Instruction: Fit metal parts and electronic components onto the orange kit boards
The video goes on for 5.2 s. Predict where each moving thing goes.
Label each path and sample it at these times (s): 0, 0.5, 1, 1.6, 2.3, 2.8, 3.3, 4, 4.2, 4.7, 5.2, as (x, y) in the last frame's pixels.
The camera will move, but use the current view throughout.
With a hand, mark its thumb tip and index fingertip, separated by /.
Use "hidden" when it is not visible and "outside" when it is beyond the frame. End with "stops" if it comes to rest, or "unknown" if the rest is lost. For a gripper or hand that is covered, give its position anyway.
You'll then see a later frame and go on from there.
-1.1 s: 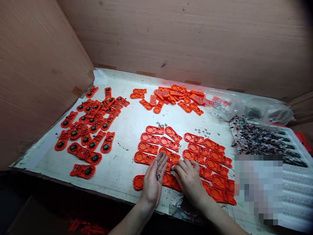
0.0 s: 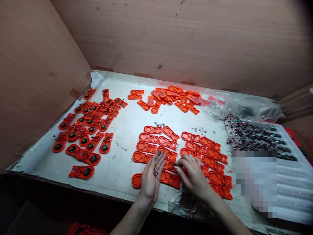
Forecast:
handful of small metal parts: (156, 171) (157, 173) (157, 172) (157, 170) (162, 172) (164, 175) (155, 155) stops
left hand: (155, 159)/(160, 152) (156, 158)/(162, 152) (157, 158)/(163, 153) (157, 158)/(163, 152) (156, 156)/(168, 149) (167, 161)/(172, 156) (151, 144)/(157, 138) stops
right hand: (176, 167)/(174, 168) (176, 166)/(173, 167) (175, 167)/(172, 170) (180, 176)/(177, 170) (171, 163)/(167, 161) (173, 164)/(171, 162) (173, 142)/(172, 145) (171, 144)/(169, 147) (170, 145)/(168, 148) (170, 143)/(169, 145) (171, 150)/(168, 149)

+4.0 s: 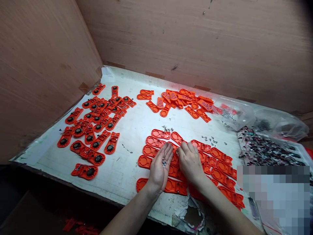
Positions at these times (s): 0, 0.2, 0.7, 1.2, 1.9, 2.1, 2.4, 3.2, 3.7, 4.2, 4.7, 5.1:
handful of small metal parts: (164, 162) (164, 163) (164, 163) (164, 162) (170, 168) (168, 169) (168, 166) (167, 159) (169, 144) stops
small metal contact: hidden hidden hidden hidden (172, 160) (178, 155) (183, 158) (187, 146) (182, 138) (181, 140) hidden hidden
left hand: (162, 150)/(168, 144) (162, 150)/(168, 144) (163, 150)/(168, 143) (162, 149)/(168, 143) (165, 150)/(178, 147) (172, 154)/(178, 151) (182, 161)/(181, 158) (174, 146)/(180, 147) (169, 134)/(174, 130) (169, 134)/(175, 130) (169, 134)/(174, 131) (168, 132)/(176, 129)
right hand: (180, 151)/(177, 154) (179, 153)/(176, 156) (180, 151)/(177, 153) (180, 158)/(176, 156) (177, 157)/(174, 158) (183, 154)/(182, 157) (187, 157)/(186, 158) (190, 146)/(190, 151) (184, 141)/(182, 143) (183, 142)/(181, 144) (182, 144)/(179, 146) (184, 149)/(180, 149)

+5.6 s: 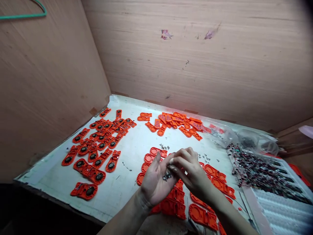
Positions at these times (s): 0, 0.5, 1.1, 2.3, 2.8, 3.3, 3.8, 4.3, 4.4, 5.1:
handful of small metal parts: (167, 176) (163, 188) hidden (150, 157) (150, 156) (150, 159) (146, 160) hidden hidden hidden
small metal contact: hidden hidden hidden hidden hidden (149, 155) (157, 159) stops
left hand: (163, 150)/(181, 151) (153, 158)/(171, 154) (162, 170)/(164, 171) (147, 150)/(152, 146) (145, 150)/(152, 146) (143, 148)/(153, 146) (142, 150)/(149, 147) stops
right hand: (173, 164)/(169, 166) (164, 184)/(163, 186) (167, 167)/(167, 173) (164, 153)/(161, 155) (161, 159)/(160, 162) (154, 156)/(151, 158) (158, 159)/(159, 163) stops

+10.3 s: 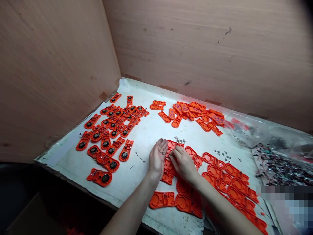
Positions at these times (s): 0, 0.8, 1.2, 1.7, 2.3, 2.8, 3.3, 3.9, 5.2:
small metal contact: hidden (172, 155) (186, 184) (176, 187) (173, 166) (172, 168) (171, 170) (171, 169) hidden
left hand: (158, 143)/(163, 139) (160, 142)/(173, 138) (186, 179)/(192, 188) (176, 184)/(176, 186) (155, 161)/(165, 156) (155, 162)/(165, 156) (155, 162)/(164, 156) (156, 162)/(165, 156) (169, 170)/(193, 169)
right hand: (172, 154)/(170, 159) (175, 155)/(171, 156) (191, 185)/(189, 189) (183, 185)/(183, 191) (174, 167)/(175, 172) (175, 167)/(172, 168) (174, 171)/(173, 173) (174, 176)/(171, 177) (186, 190)/(181, 187)

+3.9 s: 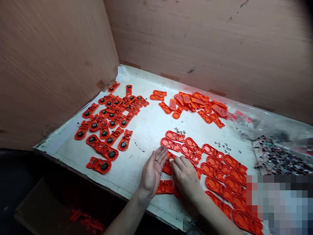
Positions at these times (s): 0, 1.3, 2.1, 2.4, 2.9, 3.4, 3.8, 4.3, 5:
small metal contact: hidden (178, 177) (174, 174) (182, 179) (189, 173) (189, 175) (190, 178) stops
left hand: (155, 151)/(164, 146) (168, 158)/(192, 158) (168, 161)/(184, 156) (170, 160)/(191, 156) (182, 170)/(189, 169) (189, 176)/(184, 173) (189, 179)/(187, 174) (193, 182)/(189, 174) (191, 181)/(188, 174)
right hand: (172, 165)/(169, 166) (184, 178)/(179, 175) (195, 177)/(193, 172) (188, 180)/(186, 179) (195, 176)/(194, 176) (196, 178)/(194, 178) (198, 184)/(197, 184) (197, 185)/(195, 183) (197, 184)/(195, 182)

